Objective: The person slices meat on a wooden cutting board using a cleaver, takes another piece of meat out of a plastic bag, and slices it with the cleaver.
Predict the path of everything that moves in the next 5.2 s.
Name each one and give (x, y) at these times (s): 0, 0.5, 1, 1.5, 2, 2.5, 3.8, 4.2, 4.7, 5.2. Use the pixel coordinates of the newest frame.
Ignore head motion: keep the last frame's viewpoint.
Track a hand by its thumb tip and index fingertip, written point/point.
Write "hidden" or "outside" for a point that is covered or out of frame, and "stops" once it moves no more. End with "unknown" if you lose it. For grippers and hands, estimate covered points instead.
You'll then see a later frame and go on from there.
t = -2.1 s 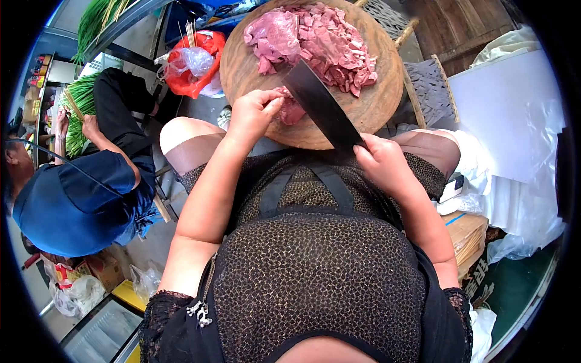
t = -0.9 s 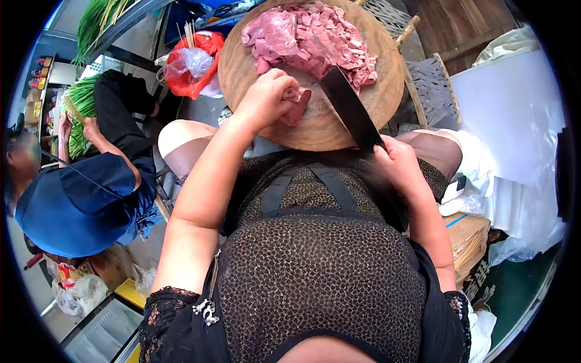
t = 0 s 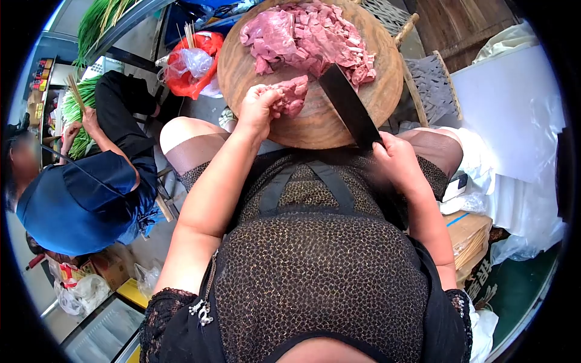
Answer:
dark steel cleaver: (350, 107) (340, 109) (324, 110) (315, 101) (291, 74) (288, 76) (299, 94) (275, 106) (279, 121) (290, 117)
red meat chunk: (290, 95) (288, 93) (281, 85) (287, 82) (284, 80) (281, 86) (283, 100) (276, 94) (276, 99) (272, 95)
left hand: (283, 94)/(276, 88) (280, 107)/(279, 99) (282, 102)/(282, 91) (275, 96)/(278, 84) (272, 89)/(274, 79) (274, 96)/(273, 88) (273, 101)/(272, 94) (277, 114)/(266, 106) (276, 118)/(268, 108) (254, 110)/(248, 106)
right hand: (375, 144)/(372, 135) (369, 153)/(365, 140) (363, 150)/(359, 136) (358, 133)/(356, 120) (341, 88)/(348, 90) (333, 91)/(340, 89) (341, 116)/(349, 122) (320, 130)/(327, 132) (325, 154)/(327, 156) (337, 142)/(338, 142)

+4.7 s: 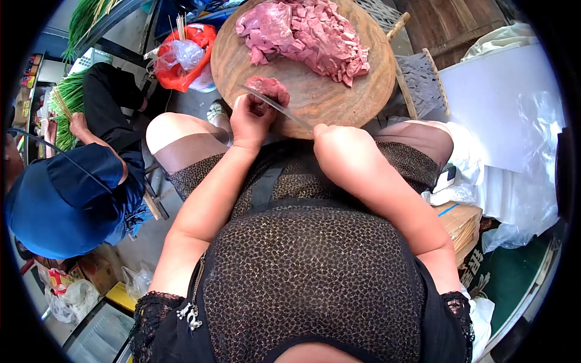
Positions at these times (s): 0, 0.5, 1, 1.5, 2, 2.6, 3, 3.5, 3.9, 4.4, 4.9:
dark steel cleaver: (279, 108) (289, 105) (309, 95) (314, 98) (311, 99) (310, 105) (298, 117) (292, 110) (289, 97) (268, 89) (331, 83)
red meat chunk: (269, 91) (269, 84) (278, 63) stops
small gristly meat piece: hidden hidden (267, 98) (271, 107) (277, 107) (277, 108) (283, 100) (283, 98) (282, 100) (279, 109) (253, 86)
left hand: (270, 108)/(262, 98) (248, 100)/(243, 96) (268, 95)/(267, 85) (274, 114)/(274, 101) (281, 119)/(276, 95) (282, 119)/(272, 107) (286, 113)/(276, 102) (287, 114)/(277, 98) (286, 110)/(277, 99) (285, 114)/(276, 105) (261, 104)/(244, 80)
right hand: (325, 141)/(327, 144) (337, 130)/(337, 131) (341, 119)/(347, 122) (345, 125)/(351, 129) (345, 127)/(350, 131) (343, 144)/(342, 136) (338, 152)/(341, 149) (338, 145)/(339, 142) (329, 129)/(331, 129) (308, 117)/(309, 117) (358, 119)/(356, 115)

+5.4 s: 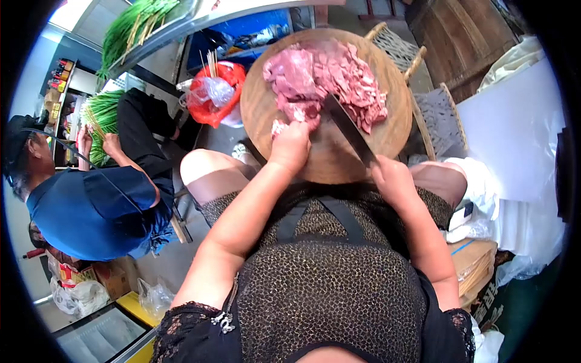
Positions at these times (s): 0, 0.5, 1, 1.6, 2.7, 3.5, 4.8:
dark steel cleaver: (350, 130) (351, 131) (350, 132) (349, 131) (331, 159) (316, 138) (300, 142)
small gristly meat piece: (279, 128) (279, 128) (279, 128) (304, 146) (313, 142) (314, 145) hidden
tiny meat scrap: (311, 124) (246, 46) hidden hidden hidden hidden hidden
left hand: (306, 138)/(305, 131) (239, 45)/(238, 38) (234, 18)/(224, 11) (303, 156)/(304, 142) (311, 158)/(316, 147) (311, 159)/(317, 152) (307, 161)/(313, 155)
right hand: (374, 164)/(374, 163) (374, 164)/(373, 162) (373, 164)/(370, 156) (372, 165)/(372, 163) (370, 189)/(368, 177) (347, 158)/(347, 156) (341, 162)/(341, 165)

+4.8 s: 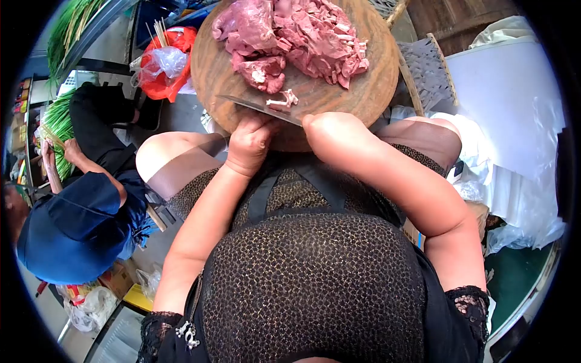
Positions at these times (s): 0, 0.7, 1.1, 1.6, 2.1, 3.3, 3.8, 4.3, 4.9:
dark steel cleaver: (261, 110) (299, 133) (295, 120) (255, 108) (297, 132) (255, 95) (298, 125) (290, 118) (307, 126)
small gristly meat piece: hidden (275, 117) (272, 115) (268, 113) (270, 129) hidden hidden hidden hidden
right hand: (314, 131)/(315, 132) (351, 163)/(353, 161) (344, 149)/(350, 148) (307, 134)/(307, 133) (344, 163)/(345, 159) (295, 124)/(301, 122) (339, 156)/(349, 154) (334, 145)/(345, 149) (357, 140)/(359, 137)

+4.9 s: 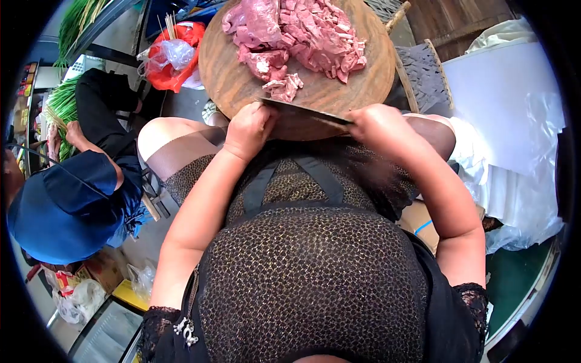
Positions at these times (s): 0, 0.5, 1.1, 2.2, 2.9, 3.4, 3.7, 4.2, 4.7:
dark steel cleaver: (307, 113) (347, 100) (331, 103) (319, 87) (351, 95) (333, 114) (352, 104) (340, 97) (334, 99)
red meat chunk: (266, 64) (266, 64) (266, 64) (266, 64) (280, 65) (287, 68) (269, 67) (270, 73) (269, 96)
small gristly meat piece: hidden hidden (269, 109) (268, 105) (296, 92) (296, 92) (296, 92) hidden hidden
left hand: (274, 118)/(275, 112) (289, 99)/(280, 87) (266, 119)/(257, 111) (270, 113)/(269, 99) (293, 76)/(295, 65) (294, 62)/(296, 59) (258, 53)/(255, 45) (272, 87)/(259, 66) (255, 96)/(253, 86)
right hand: (354, 128)/(356, 126) (383, 134)/(385, 131) (366, 140)/(370, 138) (354, 131)/(352, 125) (379, 133)/(378, 130) (369, 147)/(369, 143) (382, 141)/(383, 140) (366, 134)/(363, 135) (365, 140)/(362, 133)

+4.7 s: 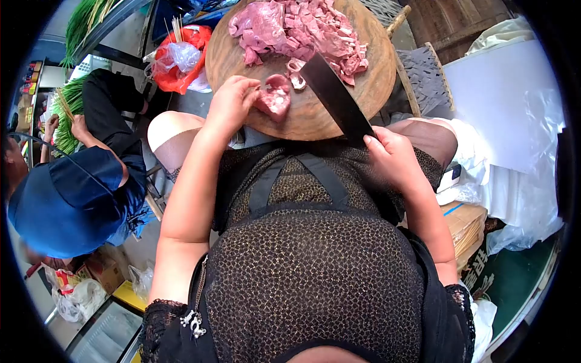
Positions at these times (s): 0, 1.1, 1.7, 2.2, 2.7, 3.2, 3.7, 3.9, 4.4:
dark steel cleaver: (337, 99) (310, 113) (299, 107) (280, 108) (338, 118) (339, 92) (326, 96) (324, 91) (313, 105)
red meat chunk: (274, 97) (276, 95) (277, 93) (275, 91) (282, 91) (270, 88) (289, 111) (288, 94) (290, 105)
left hand: (261, 96)/(259, 87) (280, 117)/(285, 105) (274, 111)/(284, 103) (246, 119)/(250, 107) (269, 80)/(281, 65) (276, 91)/(262, 82) (278, 124)/(288, 109) (282, 104)/(292, 93) (280, 113)/(291, 101)
right hand: (367, 138)/(364, 132) (351, 139)/(348, 128) (351, 125)/(354, 124) (329, 119)/(331, 120) (381, 137)/(379, 131) (374, 127)/(375, 126) (358, 129)/(362, 130) (356, 129)/(358, 129) (350, 137)/(349, 128)

